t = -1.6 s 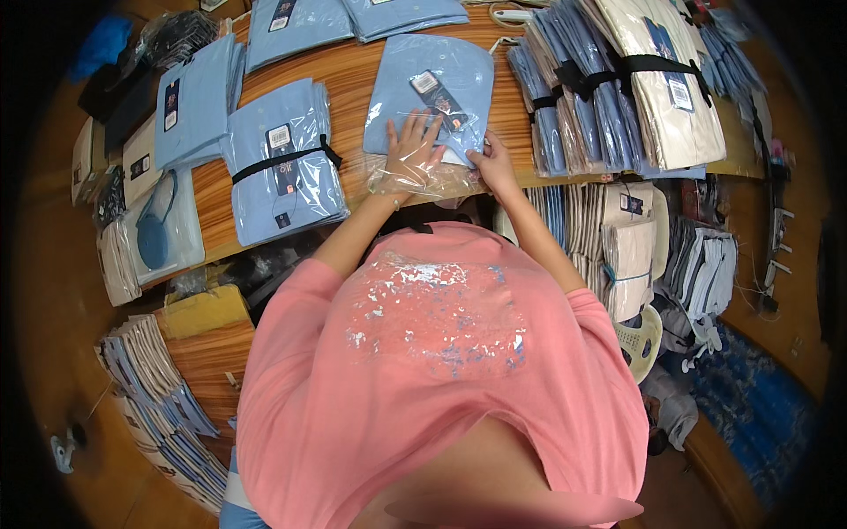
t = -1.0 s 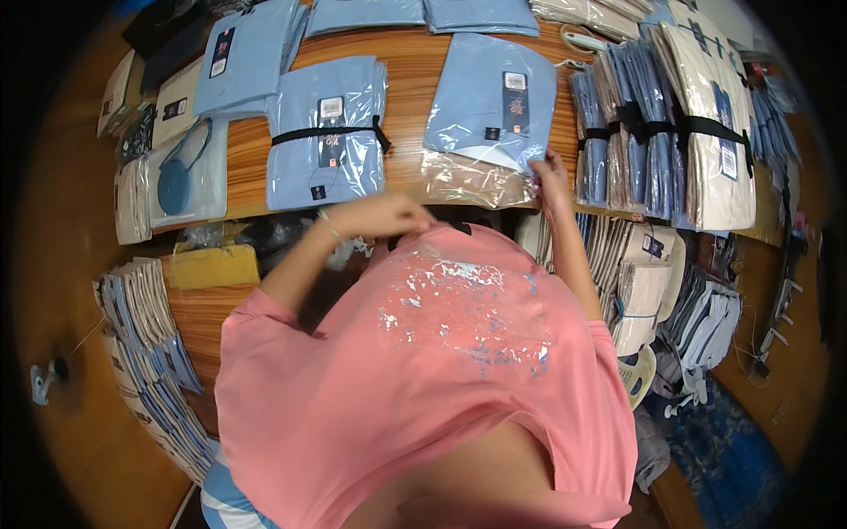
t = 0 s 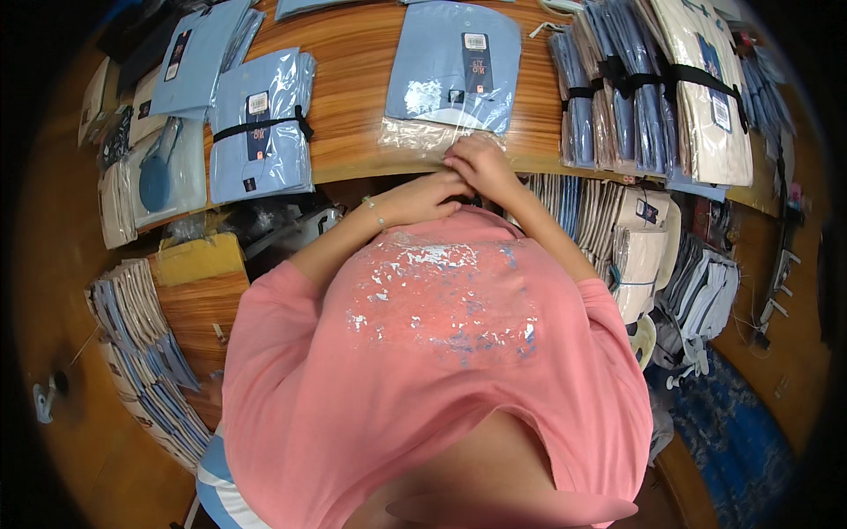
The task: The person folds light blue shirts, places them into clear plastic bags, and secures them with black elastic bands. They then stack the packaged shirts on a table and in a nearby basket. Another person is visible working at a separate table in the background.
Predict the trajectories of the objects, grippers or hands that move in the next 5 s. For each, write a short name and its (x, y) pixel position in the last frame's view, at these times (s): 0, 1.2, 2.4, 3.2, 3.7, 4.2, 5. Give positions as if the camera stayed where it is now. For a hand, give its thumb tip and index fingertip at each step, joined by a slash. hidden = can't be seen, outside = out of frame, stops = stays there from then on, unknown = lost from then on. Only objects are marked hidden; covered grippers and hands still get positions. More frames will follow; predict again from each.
light blue shirt in clear plastic bag: (454, 73) (451, 74) (439, 76) (439, 72) (436, 58) (432, 59) (420, 66)
left hand: (459, 211)/(471, 197) (441, 161)/(450, 134) (419, 148)/(435, 101) (446, 170)/(445, 156) (445, 159)/(441, 135) (449, 128)/(436, 109) (445, 142)/(429, 118)
right hand: (451, 165)/(454, 153) (479, 131)/(488, 108) (457, 120)/(454, 110) (471, 118)/(463, 92) (445, 112)/(419, 98) (443, 98)/(417, 86) (431, 112)/(423, 96)

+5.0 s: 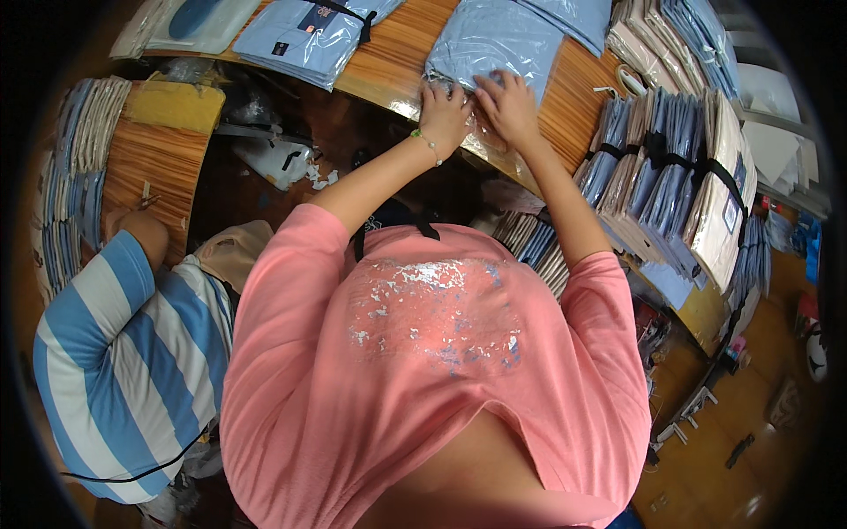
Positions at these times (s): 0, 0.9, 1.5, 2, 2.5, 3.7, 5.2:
light blue shirt in clear plastic bag: (495, 53) (480, 63) (482, 35) (480, 38) (483, 43) (486, 43) (483, 37)
left hand: (468, 127)/(468, 100) (444, 139)/(453, 108) (444, 118)/(451, 91) (442, 110)/(434, 72) (441, 108)/(435, 69) (440, 104)/(447, 82) (425, 122)/(440, 90)
right hand: (478, 92)/(479, 77) (462, 18)/outside (453, 64)/(451, 51) (456, 67)/(450, 46) (447, 76)/(443, 53) (464, 73)/(455, 47) (446, 75)/(450, 43)

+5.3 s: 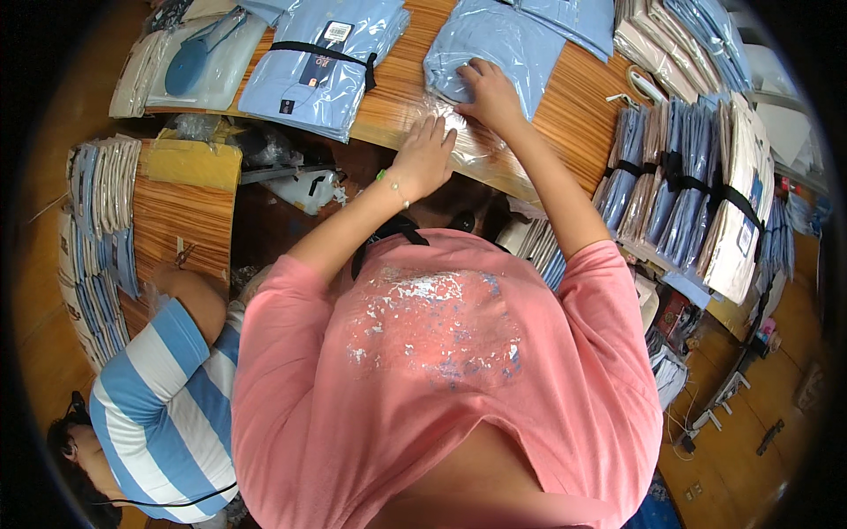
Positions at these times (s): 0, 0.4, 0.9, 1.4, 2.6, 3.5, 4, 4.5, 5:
light blue shirt in clear plastic bag: (494, 60) (496, 64) (492, 73) (488, 84) (487, 88) (490, 84) (492, 78) (491, 87) (488, 99)
left hand: (446, 165)/(457, 130) (501, 81)/(511, 69) (488, 119)/(516, 108) (490, 134)/(519, 120) (488, 134)/(521, 119) (489, 134)/(519, 119) (406, 132)/(412, 118) (387, 197)/(418, 192) (385, 171)/(412, 162)
right hand: (462, 106)/(462, 71) (463, 120)/(468, 89) (444, 156)/(441, 147) (435, 172)/(433, 164) (419, 212)/(418, 207) (483, 218)/(481, 209) (523, 165)/(518, 152) (538, 183)/(533, 171) (539, 193)/(527, 181)

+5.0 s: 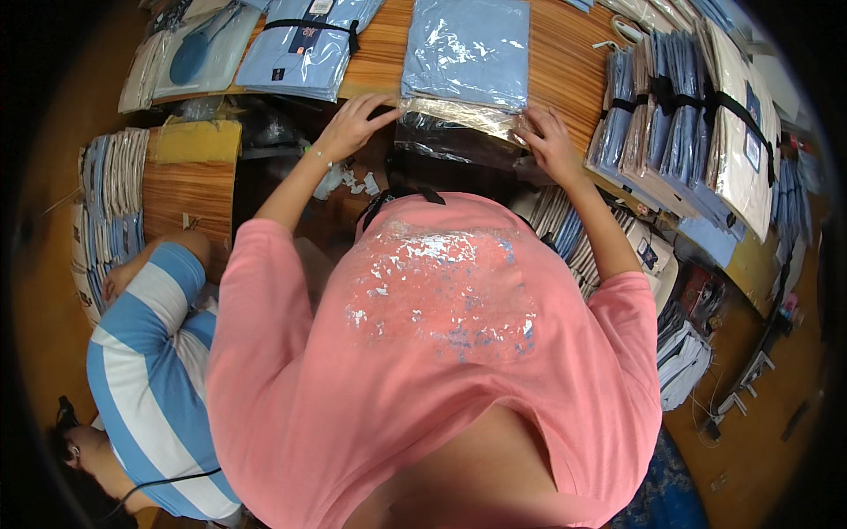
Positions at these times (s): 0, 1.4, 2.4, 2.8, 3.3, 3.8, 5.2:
left hand: (375, 129)/(400, 117) (391, 112)/(400, 99) (402, 56)/(401, 59) (405, 50)/(405, 59) (408, 56)/(397, 55) (407, 64)/(407, 42) (414, 96)/(405, 54)
right hand: (533, 140)/(519, 127) (529, 111)/(521, 98) (523, 61)/(521, 65) (519, 64)/(513, 69) (520, 69)/(523, 70) (515, 77)/(517, 57) (517, 89)/(532, 58)

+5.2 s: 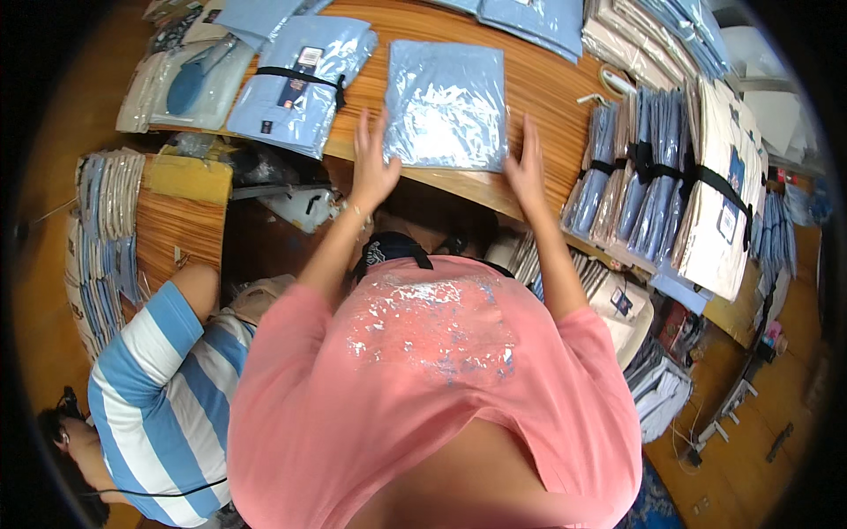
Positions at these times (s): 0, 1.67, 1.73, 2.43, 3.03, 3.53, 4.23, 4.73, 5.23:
light blue shirt in clear plastic bag: (446, 106) (473, 109) (472, 113) (513, 96) (527, 90) stops
black elastic band: (302, 75) (302, 75) (302, 75) (297, 79) (403, 70) (427, 82) (300, 35) (461, 116) (461, 116)
light blue shirt in clear plastic bag: (296, 83) (296, 83) (296, 83) (301, 88) (385, 70) (389, 68) (382, 56) (280, 77) (245, 80)
light blue shirt in clear plastic bag: hidden hidden hidden hidden hidden hidden hidden (397, 82) (444, 95)
stack of bagged light blue shirts: (303, 90) (303, 90) (303, 90) (309, 92) (391, 81) (390, 81) (382, 78) stops
left hand: (398, 156)/(392, 113) (477, 81)/(470, 59) (477, 81)/(469, 59) (238, 62)/(226, 63) (358, 55)/(344, 43) (427, 77)/(425, 74) (357, 62)/(350, 61) (263, 75)/(248, 56) (351, 51)/(353, 43)
right hand: (499, 152)/(517, 119) (480, 83)/(493, 66) (479, 83)/(492, 66) (484, 89)/(494, 63) (450, 87)/(450, 93) (497, 105)/(494, 109) (430, 85)/(457, 73) (501, 130)/(502, 127) (489, 99)/(502, 102)

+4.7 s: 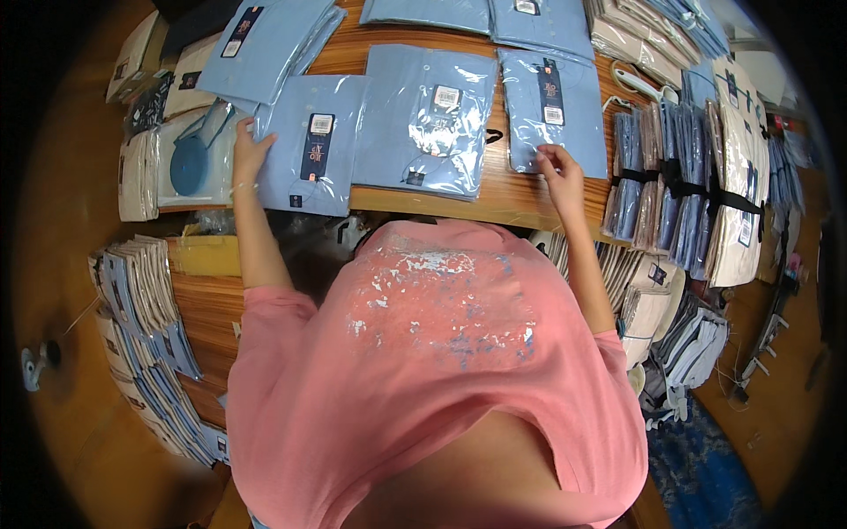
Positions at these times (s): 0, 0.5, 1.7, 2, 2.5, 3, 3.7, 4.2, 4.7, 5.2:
light blue shirt in clear plastic bag: (553, 114) (553, 114) (553, 114) (553, 114) (553, 114) (553, 114) (556, 113) (575, 114) (443, 125) (448, 118)
light blue shirt in clear plastic bag: (308, 143) (321, 196) stops
light blue shirt in clear plastic bag: (426, 119) (478, 127) (575, 173) (572, 168) (569, 171) (566, 171) (417, 117) (356, 124) (273, 134) (286, 136)
light blue shirt in clear plastic bag: hidden (386, 121) (394, 94) (200, 92) (330, 93) (424, 121) (398, 101) (371, 83) stops
left hand: (275, 135)/(251, 117) (374, 98)/(370, 87) (342, 48)/(324, 22) (147, 31)/(135, 14) (204, 4)/outside (376, 71)/(369, 55) (350, 115)/(376, 114) (291, 140)/(318, 132) (212, 182)/(228, 156) (226, 181)/(243, 158)
right hand: (538, 154)/(537, 149) (523, 125)/(532, 121) (617, 172)/(614, 155) (616, 163)/(612, 149) (613, 167)/(611, 154) (609, 174)/(606, 161) (584, 121)/(604, 115) (609, 110)/(614, 109) (425, 114)/(405, 80) (492, 79)/(496, 72)

